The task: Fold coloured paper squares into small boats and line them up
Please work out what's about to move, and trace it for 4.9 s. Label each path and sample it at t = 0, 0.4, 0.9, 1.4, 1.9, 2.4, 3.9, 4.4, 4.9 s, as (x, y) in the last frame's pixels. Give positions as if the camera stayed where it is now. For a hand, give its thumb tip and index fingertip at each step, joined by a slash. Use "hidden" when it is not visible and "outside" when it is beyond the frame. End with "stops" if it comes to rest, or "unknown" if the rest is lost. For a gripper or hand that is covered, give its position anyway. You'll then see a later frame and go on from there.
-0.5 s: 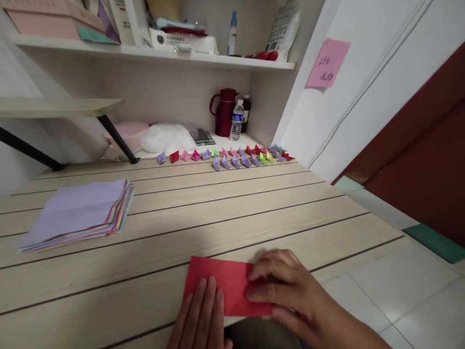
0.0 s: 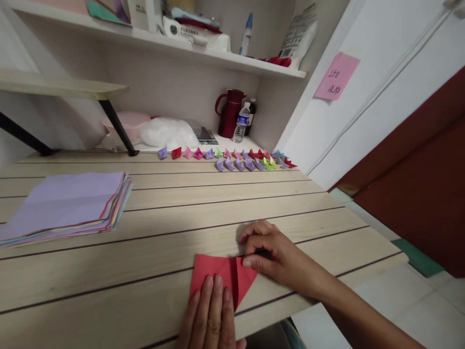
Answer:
red paper sheet: (222, 278) (221, 278) (221, 280) (221, 279) (221, 279) (225, 277) (232, 296) (298, 327) (248, 315)
left hand: (241, 340)/(230, 295) (240, 342)/(227, 296) (231, 324)/(229, 286) (232, 325)/(232, 295) stops
right hand: (241, 261)/(251, 266) (237, 262)/(250, 264) (236, 263)/(250, 260) (236, 263)/(250, 259) (236, 265)/(250, 261) (281, 305)/(262, 275) (265, 328)/(250, 297) (300, 290)/(295, 281) (224, 282)/(220, 282)

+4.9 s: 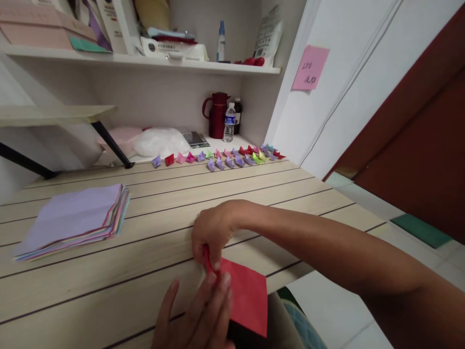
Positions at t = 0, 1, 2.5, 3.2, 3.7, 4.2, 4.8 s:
red paper sheet: (238, 294) (230, 288) (216, 278) (218, 275) (219, 283) (214, 275) (206, 189)
left hand: (225, 320)/(231, 294) (208, 332)/(219, 300) (210, 324)/(228, 291) unknown
right hand: (217, 269)/(213, 269) (259, 319)/(234, 289) (225, 276)/(237, 262) (256, 313)/(240, 265) (243, 315)/(230, 288) (230, 250)/(229, 250) (201, 182)/(202, 187)

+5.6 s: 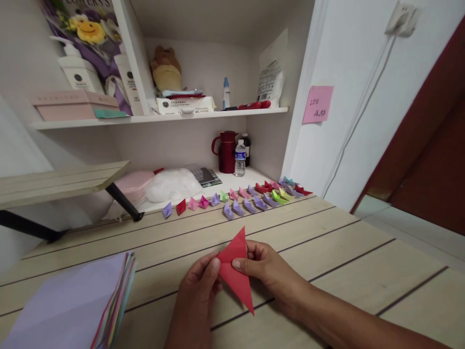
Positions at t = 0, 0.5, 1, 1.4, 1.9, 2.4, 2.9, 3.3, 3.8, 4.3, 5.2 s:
red paper sheet: (235, 269) (222, 269) (230, 269) (231, 272) (230, 272) (229, 272) (228, 271) (234, 276) stops
left hand: (221, 259)/(222, 257) (214, 257)/(216, 279) (222, 261)/(229, 263) (221, 260)/(228, 261) (218, 259)/(227, 268) (218, 257)/(226, 273) (223, 259)/(229, 274) (221, 260)/(226, 284) (221, 258)/(231, 266) (223, 260)/(232, 272) (224, 260)/(235, 269)
right hand: (232, 264)/(231, 262) (251, 234)/(235, 242) (246, 266)/(230, 234) (242, 288)/(229, 242) (243, 284)/(228, 250) (244, 290)/(230, 257) (242, 283)/(230, 258) (246, 289)/(229, 247) (245, 282)/(229, 249) (245, 288)/(229, 246) (243, 292)/(231, 244)

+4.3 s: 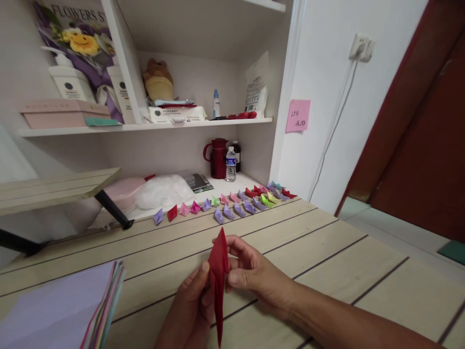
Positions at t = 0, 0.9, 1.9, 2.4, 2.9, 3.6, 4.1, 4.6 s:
red paper sheet: (219, 275) (219, 277) (234, 278) (239, 285) (239, 332) outside outside outside
left hand: (212, 261)/(221, 273) (213, 261)/(223, 270) (217, 268)/(218, 300) (218, 267)/(219, 300) (213, 305)/(208, 303) outside outside outside
right hand: (230, 285)/(217, 247) (228, 288)/(219, 245) (219, 279)/(223, 260) (218, 277)/(225, 268) (235, 326)/(234, 313) outside outside outside

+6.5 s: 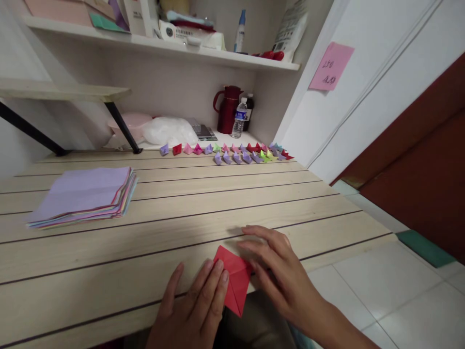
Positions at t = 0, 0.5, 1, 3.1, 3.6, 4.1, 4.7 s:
left hand: (212, 301)/(228, 281) (189, 303)/(197, 282) (209, 301)/(222, 276) unknown
right hand: (251, 266)/(235, 247) (247, 306)/(228, 273) (241, 298)/(230, 267) (233, 249)/(227, 237) (244, 329)/(237, 266) (244, 315)/(231, 282) (242, 295)/(223, 277)

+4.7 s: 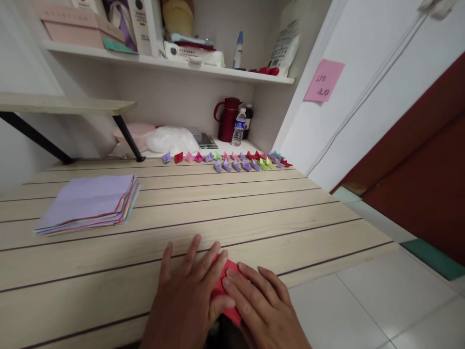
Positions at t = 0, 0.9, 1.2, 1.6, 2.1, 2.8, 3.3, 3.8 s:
red paper sheet: (228, 287) (246, 280) (228, 293) (228, 288) (227, 275) (227, 274) (228, 272) (224, 271)
right hand: (242, 306)/(223, 286) (241, 278)/(227, 275) unknown

